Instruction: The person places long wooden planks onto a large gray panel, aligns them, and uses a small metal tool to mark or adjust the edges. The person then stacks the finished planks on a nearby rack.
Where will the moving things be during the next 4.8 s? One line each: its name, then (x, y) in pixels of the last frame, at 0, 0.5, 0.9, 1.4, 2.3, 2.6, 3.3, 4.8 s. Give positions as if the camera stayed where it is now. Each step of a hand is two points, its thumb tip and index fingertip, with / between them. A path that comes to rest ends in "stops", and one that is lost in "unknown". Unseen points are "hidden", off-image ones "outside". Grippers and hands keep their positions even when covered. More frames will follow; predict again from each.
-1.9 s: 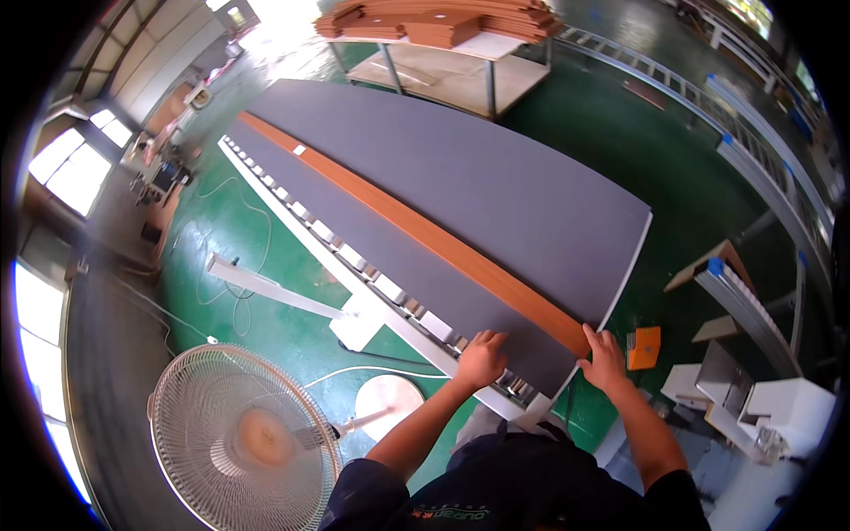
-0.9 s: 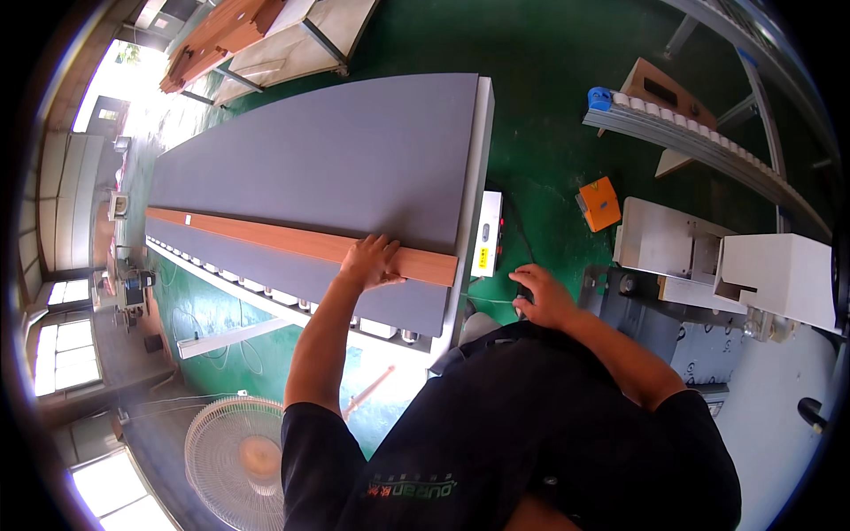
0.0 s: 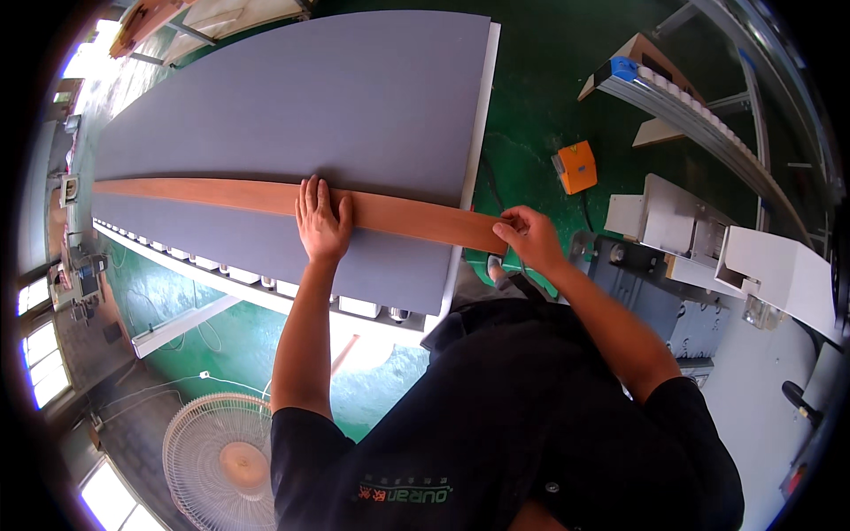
long reddish-brown wooden plank: (272, 198) (270, 192) (287, 189) (248, 162) (236, 140) hidden hidden (229, 144)
left hand: (346, 195)/(321, 178) (346, 169)/(323, 161) (506, 223)/(496, 179) (424, 144)/(405, 115) (389, 144)/(383, 113) (591, 85)/(594, 71) (623, 102)/(627, 110) (587, 41)/(586, 63)
right hand: (497, 225)/(502, 212) (495, 203)/(501, 210) (520, 208)/(520, 214) (624, 188)/(637, 168) (617, 197)/(636, 172) (617, 208)/(634, 187) (602, 192)/(606, 191) (471, 8)/(469, 24)

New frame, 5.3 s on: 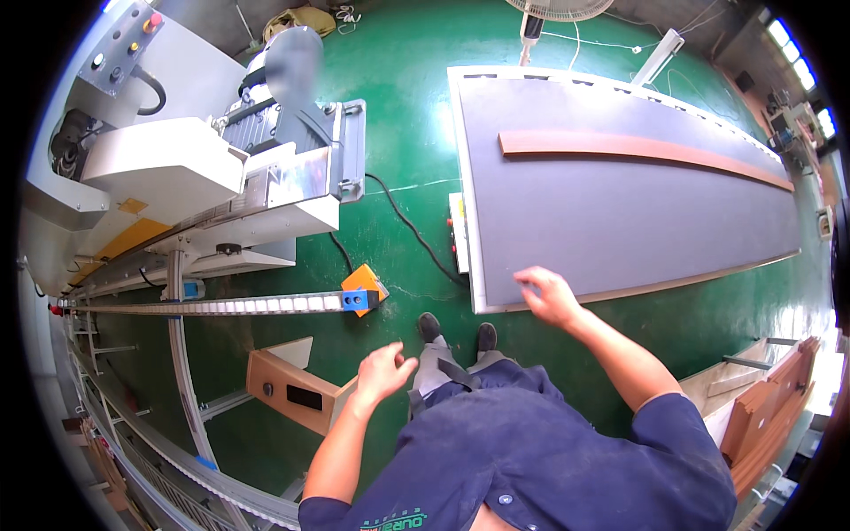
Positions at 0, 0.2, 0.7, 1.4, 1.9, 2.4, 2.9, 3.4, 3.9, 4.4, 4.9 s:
long reddish-brown wooden plank: hidden hidden hidden hidden hidden hidden (269, 173) (269, 173) (269, 173) (269, 173) (414, 141)
left hand: (413, 360)/(402, 346) (404, 410)/(398, 403) (444, 461)/(455, 453) (389, 383)/(394, 382) (336, 275)/(332, 272) (327, 276)/(324, 274) stops
right hand: (526, 287)/(519, 276) (546, 345)/(542, 342) (568, 393)/(568, 388) (569, 249)/(560, 241) (550, 214)/(545, 194) stops

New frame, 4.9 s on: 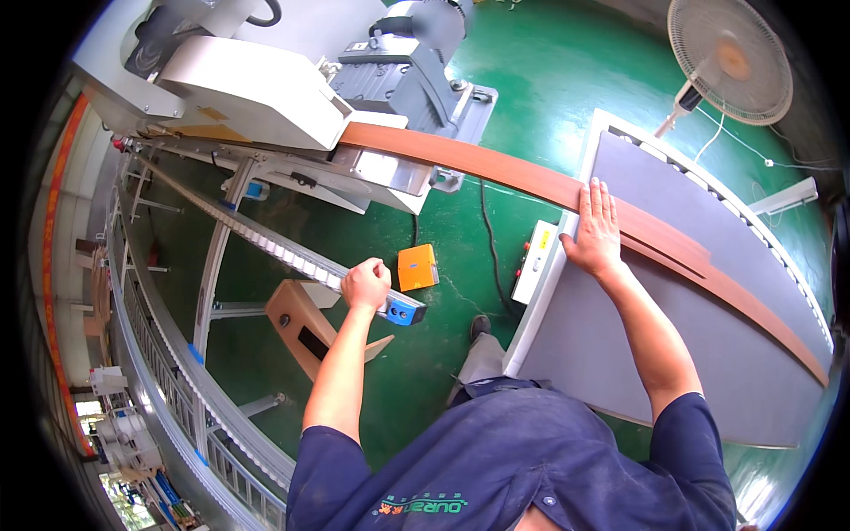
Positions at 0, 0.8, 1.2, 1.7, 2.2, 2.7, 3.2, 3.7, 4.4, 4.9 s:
long reddish-brown wooden plank: (531, 178) (518, 174) (574, 196) (671, 247) (708, 275) (748, 296) (769, 327) (772, 339) (755, 424) (737, 419)
left hand: (381, 262)/(380, 259) (390, 264)/(389, 270) (386, 267)/(386, 263) (427, 253)/(428, 233) (487, 195)/(507, 161) (486, 184)/(510, 155) (582, 214)/(591, 186) (677, 314)/(698, 274) (604, 379)/(639, 351) (591, 386)/(623, 360)
right hand: (567, 229)/(589, 182) (507, 222)/(508, 167) (526, 239)/(526, 224) (573, 226)/(579, 189) (628, 241)/(629, 210) (668, 259)/(673, 235) (729, 293)/(748, 285) (759, 343)/(755, 336) (781, 432)/(790, 418) (766, 419)/(773, 405)

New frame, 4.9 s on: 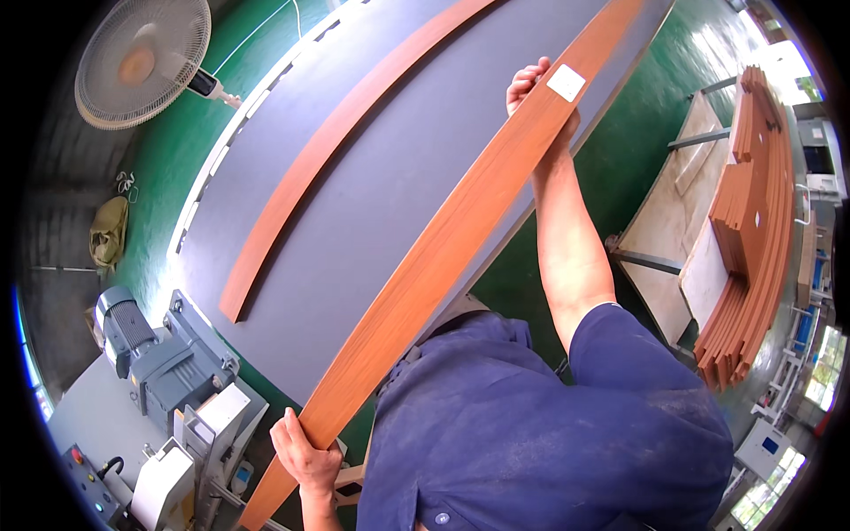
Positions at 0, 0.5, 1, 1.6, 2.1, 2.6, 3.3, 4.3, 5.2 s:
long reddish-brown wooden plank: (332, 133) (332, 133) (332, 133) (332, 133) (332, 133) (332, 133) (332, 133) (332, 133) (375, 222)
long reddish-brown wooden plank: (485, 192) (476, 203) (469, 209) (466, 209) (461, 219) (468, 218) (480, 193) (388, 53) (368, 209)
left hand: (315, 427)/(290, 405) (328, 417)/(308, 397) (331, 415)/(309, 394) (328, 420)/(307, 397) (333, 432)/(314, 398) (340, 424)/(323, 389) (348, 408)/(320, 380) (257, 255)/(233, 218) (333, 333)/(301, 307)
right hand: (566, 77)/(548, 59) (544, 119)/(528, 124) (454, 245)/(436, 266) (449, 263)/(436, 275) (450, 271)/(448, 284) (465, 252)/(448, 246) (547, 76)/(540, 80) (468, 96)/(466, 99) (427, 147)/(419, 130)

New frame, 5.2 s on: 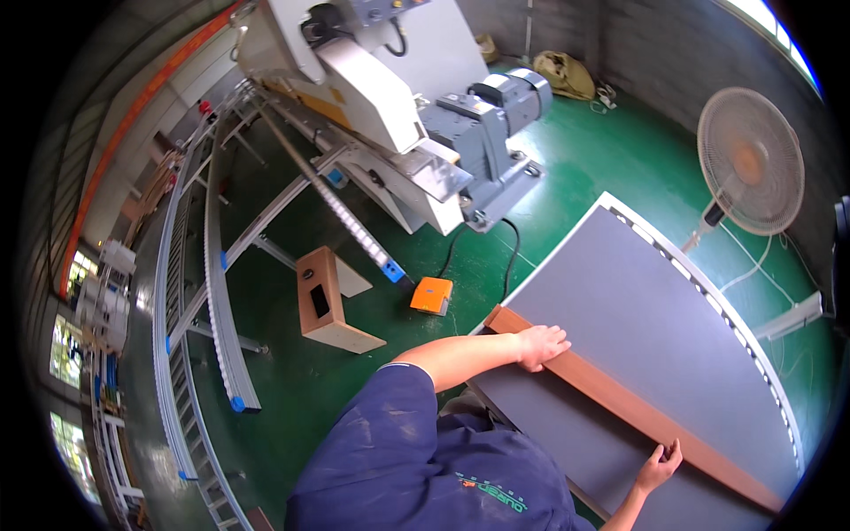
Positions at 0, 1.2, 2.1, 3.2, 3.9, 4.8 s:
long reddish-brown wooden plank: (631, 416) (529, 428) (541, 434) (607, 435) (591, 417) (616, 421)
long reddish-brown wooden plank: (635, 406) (571, 415) (578, 404) (632, 407) (614, 389) (637, 397)
left hand: (538, 365)/(567, 340) (477, 377)/(496, 347) (480, 335)/(461, 326) (537, 333)/(521, 320) (534, 334)/(517, 316) (504, 389)/(498, 356)
right hand: (663, 444)/(675, 436) (599, 463)/(616, 462) (583, 427)/(606, 393) (629, 418)/(647, 392) (627, 419)/(649, 391) (632, 414)/(649, 389)

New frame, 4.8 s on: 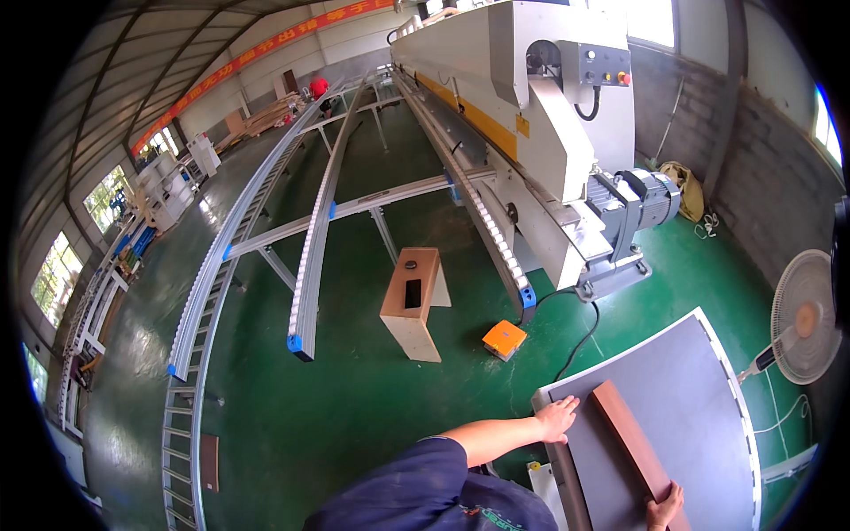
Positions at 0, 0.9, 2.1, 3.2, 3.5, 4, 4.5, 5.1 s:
long reddish-brown wooden plank: (651, 491) (654, 501) (654, 501) (653, 501) (648, 516) (642, 516) (654, 490) (640, 481)
long reddish-brown wooden plank: (660, 485) (662, 494) (664, 494) (661, 495) (655, 510) (648, 510) (659, 484) (644, 477)
left hand: (562, 440)/(569, 410) outside/(602, 526) outside (557, 481)/(554, 471) (552, 443)/(567, 427) (561, 413)/(586, 393) (564, 417)/(594, 398) (555, 412)/(581, 397)
right hand: (650, 499)/(672, 481) (649, 499)/(671, 482) (650, 498)/(673, 480) (648, 502)/(671, 485) (636, 501)/(660, 483) (621, 509)/(656, 489) (544, 417)/(590, 401) (535, 424)/(582, 420)

